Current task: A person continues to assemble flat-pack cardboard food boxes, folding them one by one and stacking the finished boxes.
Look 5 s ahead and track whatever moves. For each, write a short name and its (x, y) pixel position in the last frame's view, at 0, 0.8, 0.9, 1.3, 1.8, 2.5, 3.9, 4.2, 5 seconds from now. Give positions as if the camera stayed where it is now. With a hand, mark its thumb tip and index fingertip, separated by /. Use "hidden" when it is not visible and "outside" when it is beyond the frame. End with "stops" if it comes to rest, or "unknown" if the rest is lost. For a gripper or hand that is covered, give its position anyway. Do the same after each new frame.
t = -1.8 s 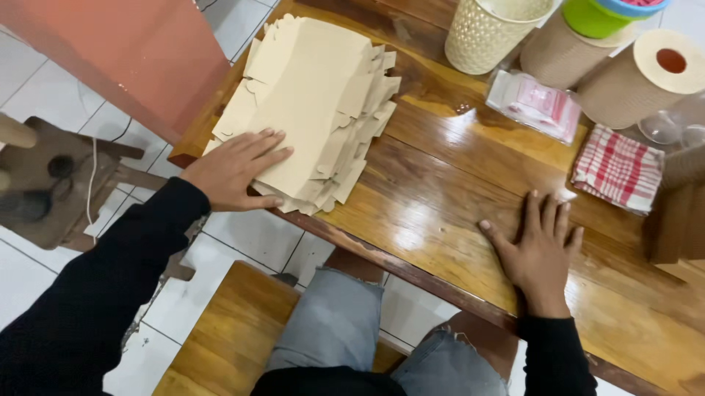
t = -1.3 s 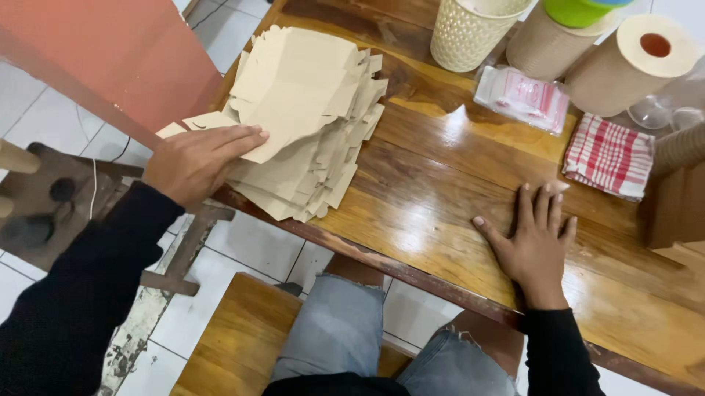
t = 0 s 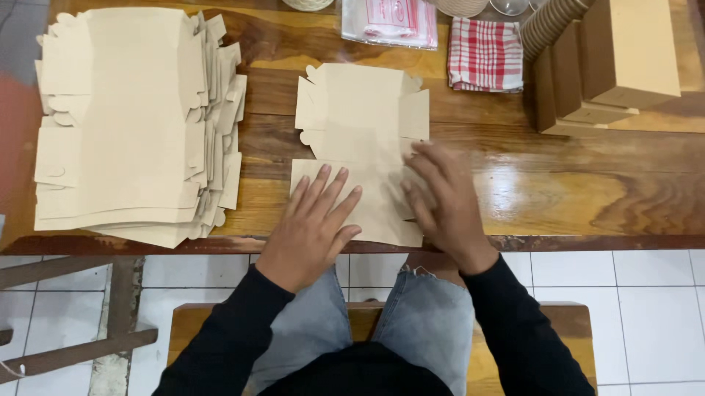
flat die-cut cardboard box blank: (359, 154) (359, 153) (358, 153) (356, 154) (357, 167) (361, 185) (388, 183) stops
left hand: (361, 231)/(361, 192) (353, 234)/(343, 186) (345, 236)/(321, 176) (304, 227)/(307, 189) (331, 251)/(317, 212) (335, 170)/(327, 130) (409, 321)/(393, 271) (410, 260)/(404, 224) (384, 148)/(370, 109)
right hand: (404, 183)/(404, 156) (365, 239)/(367, 189) (375, 238)/(380, 183) (405, 224)/(395, 193) (410, 214)/(404, 191) (400, 223)/(408, 192) (397, 179)/(403, 138) (384, 176)/(388, 131) (380, 170)/(417, 93)

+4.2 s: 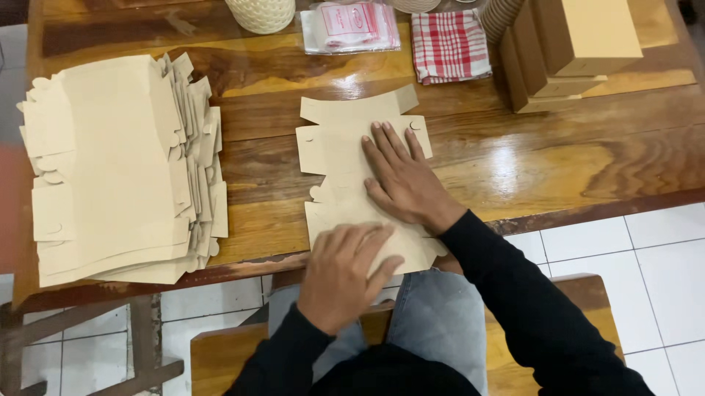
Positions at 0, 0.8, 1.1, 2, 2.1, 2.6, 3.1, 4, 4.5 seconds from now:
left hand: (401, 261)/(390, 226) (363, 154)/(344, 118) (362, 153)/(336, 113) (361, 152)/(334, 114) (362, 152)/(334, 115) (362, 151)/(334, 114) (361, 155)/(335, 115) (355, 140)/(329, 102) (355, 139)/(328, 102)
right hand: (367, 181)/(364, 137) (362, 177)/(385, 96) (359, 174)/(377, 110) (359, 174)/(376, 111) (359, 174)/(376, 111) (359, 173)/(374, 112) (357, 176)/(374, 115) (353, 159)/(367, 101) (353, 160)/(367, 101)

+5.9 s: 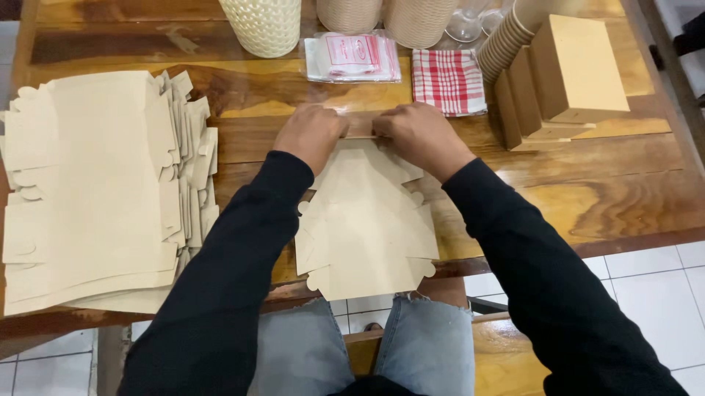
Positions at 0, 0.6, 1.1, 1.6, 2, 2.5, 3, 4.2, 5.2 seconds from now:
left hand: (331, 132)/(338, 135) (358, 174)/(349, 153) (353, 179)/(351, 148) (352, 178)/(341, 144) (352, 178)/(339, 145) (354, 178)/(331, 144) (362, 217)/(354, 156) (394, 263)/(380, 214) (395, 243)/(380, 196)
right hand: (383, 142)/(386, 137) (373, 166)/(372, 156) (371, 174)/(348, 143) (372, 167)/(368, 141) (369, 168)/(367, 138) (369, 166)/(376, 134) (372, 166)/(370, 130) (358, 149)/(357, 129) (375, 193)/(370, 161)

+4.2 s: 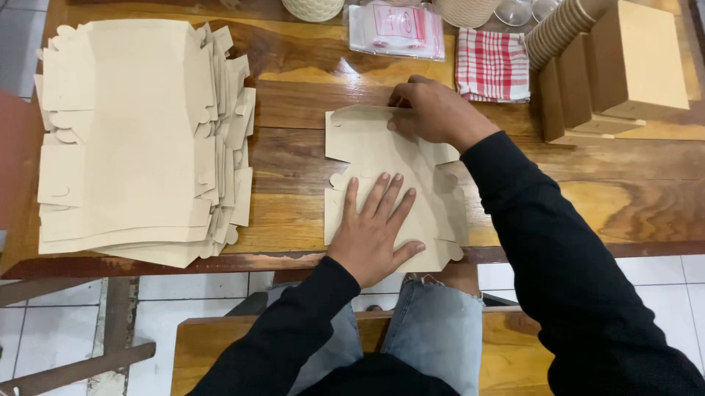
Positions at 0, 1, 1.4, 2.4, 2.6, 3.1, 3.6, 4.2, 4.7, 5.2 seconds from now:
flat die-cut cardboard box blank: (393, 181) (396, 189) (388, 190) (392, 196) (394, 195) (394, 195) (392, 198) (389, 164) (394, 163) (396, 171)
left hand: (424, 244)/(412, 194) (426, 224)/(413, 175) (422, 240)/(405, 233) (376, 189)/(378, 154) (376, 187)/(375, 153) (376, 187)/(371, 141) (388, 249)/(326, 156) (381, 242)/(334, 160) (304, 209)/(340, 177) (330, 221)/(349, 207)
right hand: (394, 126)/(394, 106) (416, 170)/(413, 137) (408, 218)/(402, 182) (385, 216)/(389, 161) (393, 220)/(418, 163) (394, 222)/(418, 157) (403, 226)/(408, 159) (395, 114)/(407, 100) (468, 171)/(448, 157) (463, 226)/(448, 210)

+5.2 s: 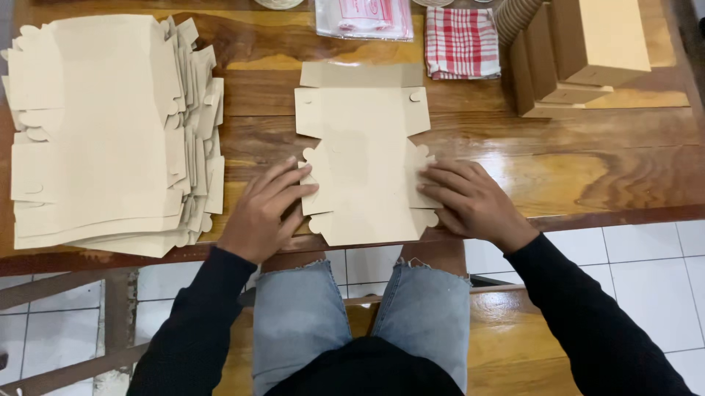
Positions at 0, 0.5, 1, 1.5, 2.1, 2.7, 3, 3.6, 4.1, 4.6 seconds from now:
left hand: (302, 205)/(319, 190) (308, 180)/(290, 144) (382, 234)/(366, 190) (380, 248)/(363, 190) (351, 198)/(346, 154) (347, 189)/(344, 119) (345, 190)/(342, 141) (337, 193)/(348, 182) (364, 252)/(354, 210) (379, 275)/(367, 213)
right hand: (434, 203)/(419, 188) (428, 163)/(444, 130) (369, 217)/(360, 187) (385, 223)/(380, 184) (398, 189)/(385, 162) (384, 183)/(377, 125) (391, 177)/(380, 127) (400, 196)/(386, 183) (378, 240)/(381, 205) (369, 252)/(367, 208)

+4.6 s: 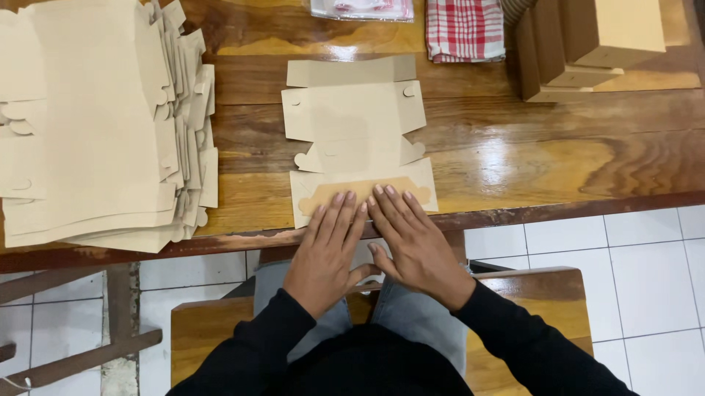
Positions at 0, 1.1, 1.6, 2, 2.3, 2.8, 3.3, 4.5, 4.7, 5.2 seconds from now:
flat die-cut cardboard box blank: (356, 141) (355, 143) (359, 149) (354, 151) (356, 156) (367, 162) (361, 156) stops
left hand: (379, 268)/(366, 206) (343, 228)/(344, 165) (351, 237)/(342, 198) (336, 195)/(323, 155) (378, 254)/(348, 195) (396, 255)/(381, 209) (308, 134)/(315, 100) (278, 134)/(261, 76) (275, 133)/(279, 118) (284, 154)/(282, 134)
right hand: (368, 245)/(365, 201) (400, 216)/(389, 163) (381, 251)/(383, 213) (355, 217)/(377, 188) (363, 190)/(398, 164) (377, 190)/(393, 144) (377, 187)/(365, 152) (377, 186)/(367, 150) (376, 186)/(366, 152) (360, 171)/(348, 145)

